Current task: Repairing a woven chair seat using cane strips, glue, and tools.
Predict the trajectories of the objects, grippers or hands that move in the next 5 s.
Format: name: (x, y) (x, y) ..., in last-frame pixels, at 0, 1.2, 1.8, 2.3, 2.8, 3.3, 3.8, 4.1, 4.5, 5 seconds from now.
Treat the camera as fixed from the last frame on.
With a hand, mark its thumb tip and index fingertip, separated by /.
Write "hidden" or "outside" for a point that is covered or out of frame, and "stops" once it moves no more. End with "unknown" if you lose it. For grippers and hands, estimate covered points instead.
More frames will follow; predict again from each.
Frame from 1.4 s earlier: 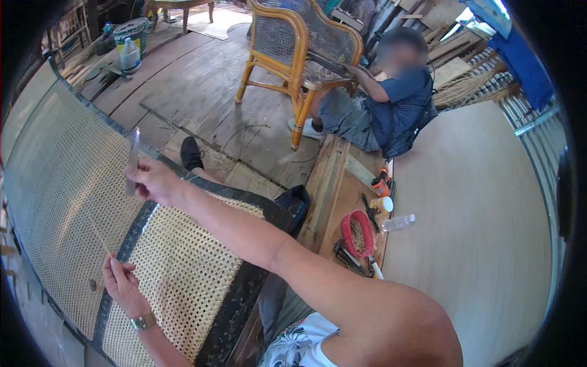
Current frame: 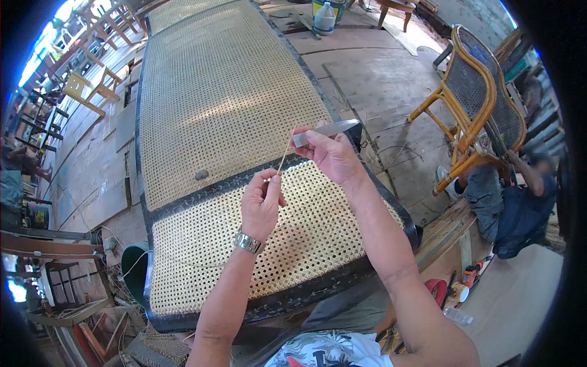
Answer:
steel knife: (327, 132) (317, 133) (298, 140) (296, 143) (282, 143) (285, 154) (277, 154) (272, 157) (278, 157) (278, 146)
long thin cane strip: (283, 158) (287, 163) (246, 158) (242, 169) (245, 170) (261, 166) (269, 168) (261, 169) (259, 175) (248, 162)
left hand: (277, 177)/(280, 175) (282, 180)/(286, 190) (257, 166)/(257, 180) (260, 172)/(261, 172) (257, 170)/(260, 170) (265, 178)/(262, 178) (274, 185)/(269, 166) (269, 188)/(265, 174) (270, 184)/(269, 179) (266, 175)/(265, 172)
right hand: (312, 134)/(309, 134) (304, 136)/(305, 135) (285, 157)/(288, 156) (282, 164)/(275, 155) (269, 166)/(269, 167) (266, 164)/(266, 170) (270, 175)/(272, 179) (265, 179)/(269, 183) (276, 181)/(278, 183) (272, 171)/(272, 169)

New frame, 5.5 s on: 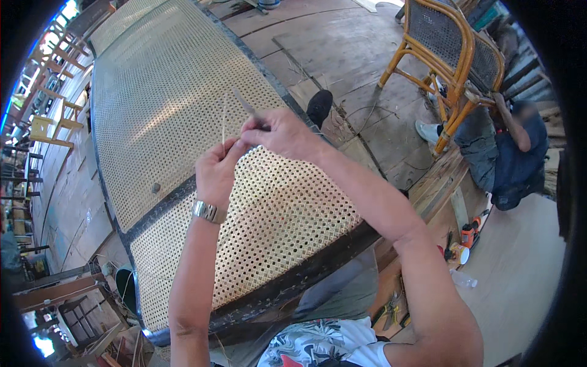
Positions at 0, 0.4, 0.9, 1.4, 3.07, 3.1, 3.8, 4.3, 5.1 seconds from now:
steel knife: (250, 111) (348, 69) (311, 100) (311, 100) (353, 76) (362, 80) (389, 190) (393, 260) (264, 327)
long thin cane strip: (224, 136) (286, 128) (281, 123) (284, 123) (147, 244) (147, 246) (163, 298) (231, 358) (239, 340)
left hand: (241, 142)/(242, 140) (289, 152)/(277, 156) (280, 130)/(284, 135) (278, 131)/(277, 132) (140, 233)/(143, 240) (127, 247)/(130, 258) (172, 331)/(179, 329) (212, 328)/(215, 322) (222, 347)/(223, 343)
right hand: (247, 137)/(245, 135) (327, 86)/(325, 85) (303, 122)/(303, 122) (300, 115)/(299, 115) (332, 84)/(333, 83) (339, 81)/(338, 79) (386, 281)/(388, 279) (376, 269)/(368, 259) (287, 320)/(279, 315)

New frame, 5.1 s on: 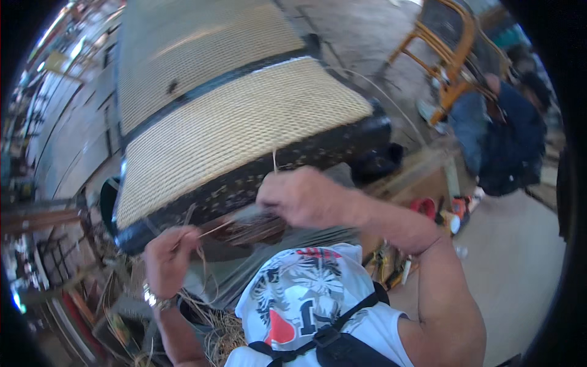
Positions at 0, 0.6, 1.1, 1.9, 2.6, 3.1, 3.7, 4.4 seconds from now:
steel knife: (249, 212) (313, 118) (362, 52) (370, 37) (375, 27) (413, 89) (438, 167) hidden
long thin cane strip: (216, 228) (223, 204) (126, 236) (283, 202) (301, 161) (268, 187) (227, 199) (167, 249)
left hand: (194, 239)/(196, 236) (113, 300)/(107, 289) (113, 294)/(122, 299) (247, 256)/(253, 251) (169, 303)/(150, 287) (142, 213)/(149, 206) (97, 158)/(103, 159) (75, 251)/(78, 250)
right hand: (276, 206)/(269, 200) (414, 99)/(416, 100) (355, 69)/(349, 79) (362, 98)/(363, 99) (366, 23)/(367, 21) (336, 34)/(325, 31) (433, 178)/(428, 182) (384, 165)/(388, 159)

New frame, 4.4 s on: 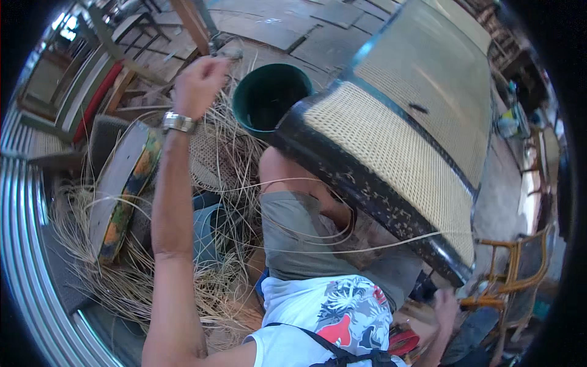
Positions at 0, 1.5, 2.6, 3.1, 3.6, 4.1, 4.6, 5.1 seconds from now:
long thin cane strip: (303, 183) (369, 75) (297, 74) (287, 89) (292, 81) (287, 86) (284, 132) (252, 113)
left hand: (225, 64)/(222, 67) (394, 105)/(394, 104) (256, 116)/(256, 114) (258, 219)/(259, 220) (269, 213)/(268, 208) (263, 206)/(263, 213) (256, 158)/(254, 156) (256, 107)/(267, 104)
right hand: (440, 293)/(442, 293) (380, 74)/(381, 67) (309, 81)/(309, 84) (297, 93)/(298, 95) (304, 89)/(307, 93) (296, 91)/(302, 95) (291, 94)/(296, 97) (268, 119)/(272, 117)

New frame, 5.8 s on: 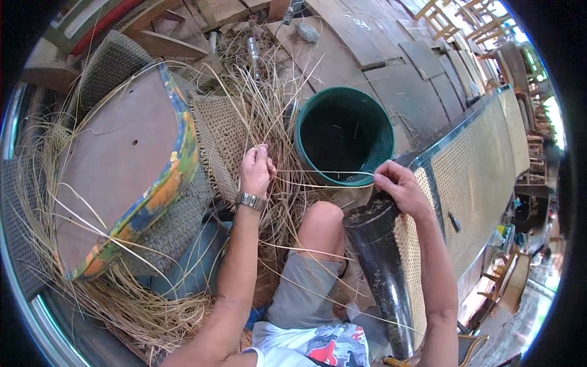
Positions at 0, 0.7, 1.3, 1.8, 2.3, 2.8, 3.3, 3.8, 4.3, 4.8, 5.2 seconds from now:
long thin cane strip: (321, 179) (342, 148) (348, 133) (307, 87) (308, 83) (306, 84) (308, 74) (337, 67) (331, 69) (338, 94) (324, 141)
blue sponge: hidden hidden hidden hidden hidden hidden (347, 117) (353, 127) (355, 118) (349, 117) (353, 108)
left hand: (262, 146)/(269, 147) (279, 122)/(286, 122) (366, 135)/(372, 143) (308, 100)/(299, 103) (316, 101)/(311, 103) (316, 102)/(312, 104) (289, 79)/(301, 84) (331, 76)/(348, 82) (341, 91)/(347, 95) (331, 124)/(330, 119) (300, 175)/(297, 176)
right hand: (376, 176)/(378, 179) (400, 161)/(400, 161) (371, 166)/(372, 165) (365, 161)/(368, 153) (329, 119)/(327, 136) (332, 169)/(338, 165) (345, 96)/(339, 109) (350, 115)/(342, 115) (357, 104)/(355, 106) (345, 110)/(340, 110) (350, 96)/(354, 93)

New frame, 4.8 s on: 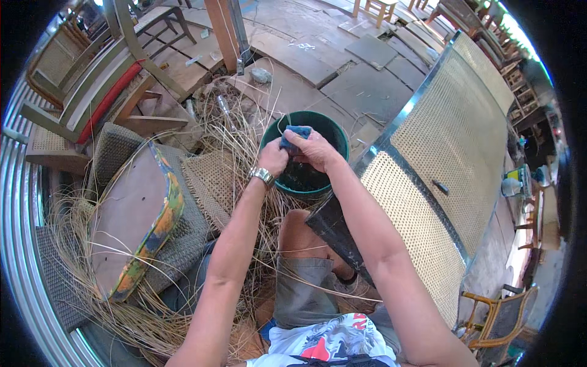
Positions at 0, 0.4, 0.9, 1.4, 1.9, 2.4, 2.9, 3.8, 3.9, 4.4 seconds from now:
long thin cane strip: (283, 121) (275, 163) (278, 168) (294, 163) (274, 188) (295, 237) (262, 79) (369, 157) (477, 232) (461, 234)
blue sponge: (295, 137) (293, 128) (312, 105) (314, 112) (343, 74) hidden hidden hidden hidden hidden
left hand: (287, 147)/(287, 144) (262, 195)/(263, 197) (236, 254)/(219, 230) (276, 213)/(278, 224) (224, 342)/(222, 347) (180, 251)/(185, 249) (252, 96)/(245, 91) (99, 42)/(105, 40) (103, 30)/(113, 30) (438, 221)/(446, 183)
right hand: (287, 132)/(288, 134) (285, 120)/(292, 115) (303, 98)/(308, 97) (309, 103)/(312, 104) (333, 65)/(337, 67) (301, 115)/(309, 107) (310, 95)/(294, 108) (493, 233)/(484, 230) (515, 252)/(509, 247) (468, 245)/(462, 234)

